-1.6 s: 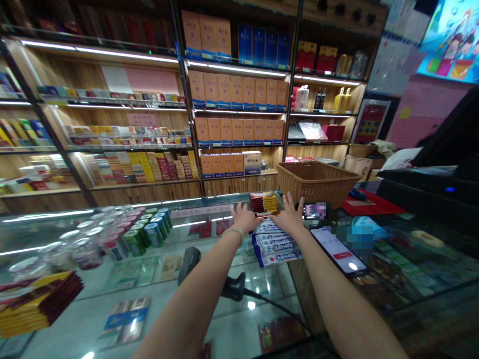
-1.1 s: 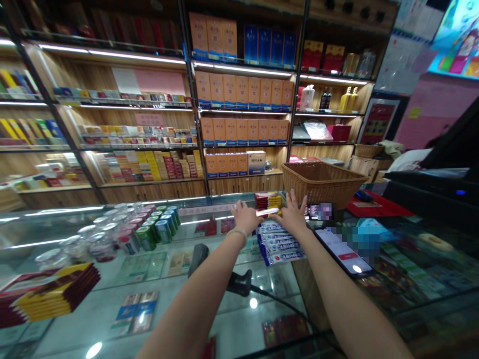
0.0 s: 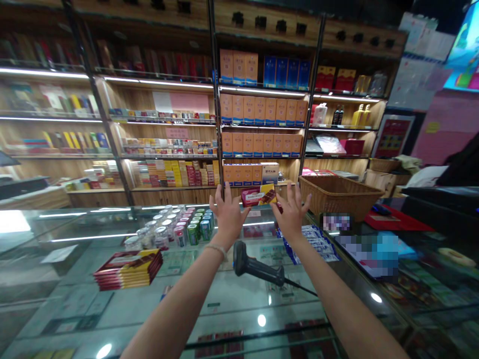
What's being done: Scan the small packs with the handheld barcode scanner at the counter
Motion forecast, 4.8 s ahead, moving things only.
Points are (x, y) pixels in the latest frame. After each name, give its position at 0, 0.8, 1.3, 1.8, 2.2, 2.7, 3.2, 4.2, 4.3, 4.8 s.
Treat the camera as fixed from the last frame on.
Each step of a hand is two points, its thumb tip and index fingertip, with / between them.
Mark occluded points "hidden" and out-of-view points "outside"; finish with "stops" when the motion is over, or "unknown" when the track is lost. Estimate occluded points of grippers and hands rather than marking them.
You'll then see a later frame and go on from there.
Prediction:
red and yellow chocolate pack: (258, 195) (231, 213) (235, 218) (232, 223) (220, 229) (229, 234) (237, 225) (228, 226) stops
left hand: (248, 206)/(241, 199) (219, 224)/(214, 213) (222, 229)/(214, 214) (229, 235)/(224, 215) (220, 230)/(215, 214) (231, 240)/(229, 221) (234, 241)/(210, 206) (224, 238)/(221, 219) stops
right hand: (274, 203)/(275, 196) (248, 218)/(249, 216) (247, 220)/(247, 223) (240, 224)/(241, 229) (226, 243)/(222, 233) (245, 236)/(243, 214) (247, 233)/(249, 215) (244, 237)/(244, 213) (246, 242)/(250, 216) (243, 279)/(250, 246)

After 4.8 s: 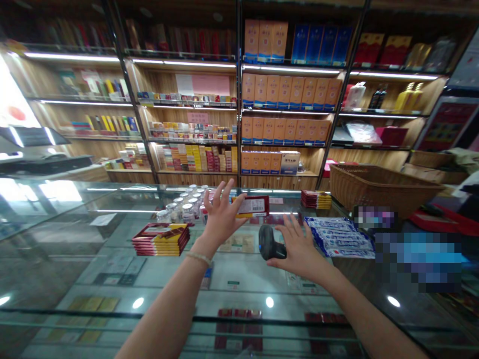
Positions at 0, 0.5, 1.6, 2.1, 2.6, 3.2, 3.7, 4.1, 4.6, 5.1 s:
red and yellow chocolate pack: (251, 206) (250, 207) (247, 208) (247, 207) (247, 206) (247, 206) (250, 207) (254, 208) (253, 213) (263, 211)
black handheld barcode scanner: (280, 249) (280, 248) (281, 237) (288, 228) (279, 240) (276, 248) (282, 257) stops
right hand: (267, 260)/(275, 229) (277, 255)/(275, 244) (278, 248)/(277, 234) (282, 238)/(281, 233) (278, 249)/(276, 236) (269, 260)/(272, 244) (271, 219)/(273, 192) (271, 219)/(270, 198) (260, 229)/(257, 203) (261, 219)/(264, 200)

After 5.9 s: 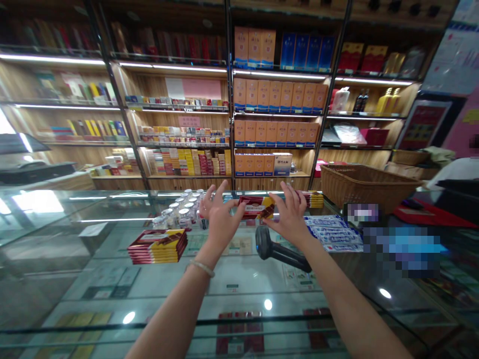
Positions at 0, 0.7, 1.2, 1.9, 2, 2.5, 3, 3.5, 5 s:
red and yellow chocolate pack: (256, 207) (256, 209) (193, 226) (161, 237) (162, 237) (162, 241) (158, 235) stops
left hand: (242, 203)/(241, 208) (245, 221)/(241, 195) (177, 243)/(176, 212) (141, 254)/(145, 231) (142, 256)/(147, 231) (143, 255)/(149, 234) (139, 258)/(139, 245) (137, 256)/(141, 243) (219, 230)/(219, 207)
right hand: (264, 216)/(270, 196) (267, 217)/(271, 201) (205, 239)/(214, 217) (163, 250)/(178, 231) (164, 250)/(178, 232) (166, 256)/(179, 232) (171, 253)/(185, 240) (169, 255)/(182, 240) (242, 232)/(244, 206)

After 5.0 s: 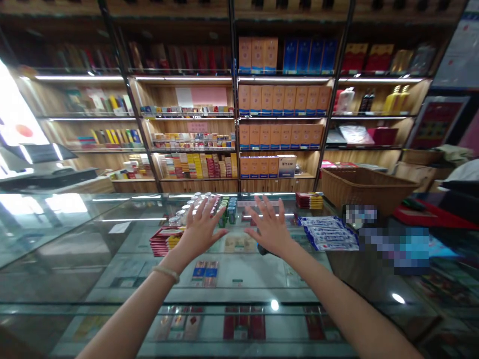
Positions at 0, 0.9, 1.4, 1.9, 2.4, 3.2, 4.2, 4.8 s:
red and yellow chocolate pack: (309, 195) (309, 195) (309, 195) (309, 195) (307, 193) (305, 192) (260, 197) (257, 207)
left hand: (225, 229)/(225, 209) (276, 201)/(271, 188) (295, 194)/(288, 183) (304, 196)/(295, 188) (307, 198)/(297, 193) (300, 195)/(294, 194) (248, 206)/(245, 203) (243, 216)/(240, 209)
right hand: (244, 230)/(246, 208) (300, 199)/(303, 187) (314, 196)/(317, 186) (315, 197)/(319, 189) (313, 197)/(318, 190) (316, 195)/(318, 194) (274, 201)/(275, 199) (270, 210)/(270, 212)

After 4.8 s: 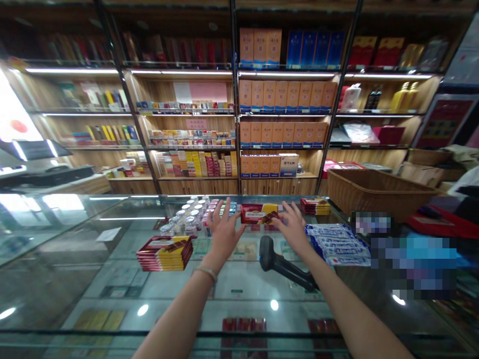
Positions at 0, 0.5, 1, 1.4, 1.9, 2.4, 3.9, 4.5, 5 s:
red and yellow chocolate pack: (259, 213) (258, 217) (257, 217) (253, 218) (256, 218) (258, 221) (255, 228) (256, 224) (260, 226)
left hand: (243, 224)/(240, 217) (245, 232)/(242, 206) (244, 232)/(241, 211) (241, 231)/(238, 211) (244, 232)/(241, 211) (247, 235)/(243, 212) (254, 247)/(252, 220) (255, 241)/(253, 214) (258, 241)/(258, 214)
right hand: (273, 218)/(273, 220) (273, 218)/(273, 221) (274, 224)/(274, 219) (268, 277)/(275, 246) (273, 238)/(278, 209) (271, 228)/(272, 208) (274, 230)/(265, 231) (266, 238)/(271, 206) (262, 241)/(265, 214)

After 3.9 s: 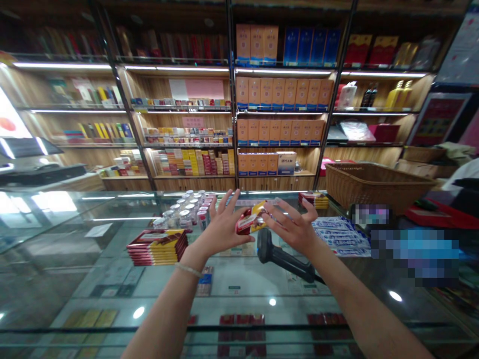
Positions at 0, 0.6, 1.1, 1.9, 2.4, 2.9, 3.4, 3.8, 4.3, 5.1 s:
red and yellow chocolate pack: (251, 219) (253, 216) (256, 218) (259, 216) (260, 213) (260, 213) (252, 211) (245, 208) stops
black handheld barcode scanner: (282, 257) (282, 257) (282, 257) (282, 257) (282, 257) (282, 257) (282, 257) (282, 257) (276, 250) (278, 257)
left hand: (250, 239)/(249, 212) (252, 233)/(249, 206) (255, 233)/(254, 206) (255, 220)/(251, 226) (244, 211)/(243, 217) (255, 229)/(249, 198) (245, 223)/(242, 203) (238, 220)/(237, 201) stops
right hand: (272, 220)/(262, 220) (263, 229)/(268, 196) (259, 233)/(262, 204) (259, 229)/(259, 208) (273, 222)/(277, 202) (274, 223)/(277, 204) (267, 224)/(270, 196) (270, 264)/(277, 236) (279, 256)/(278, 247) (282, 266)/(278, 251)

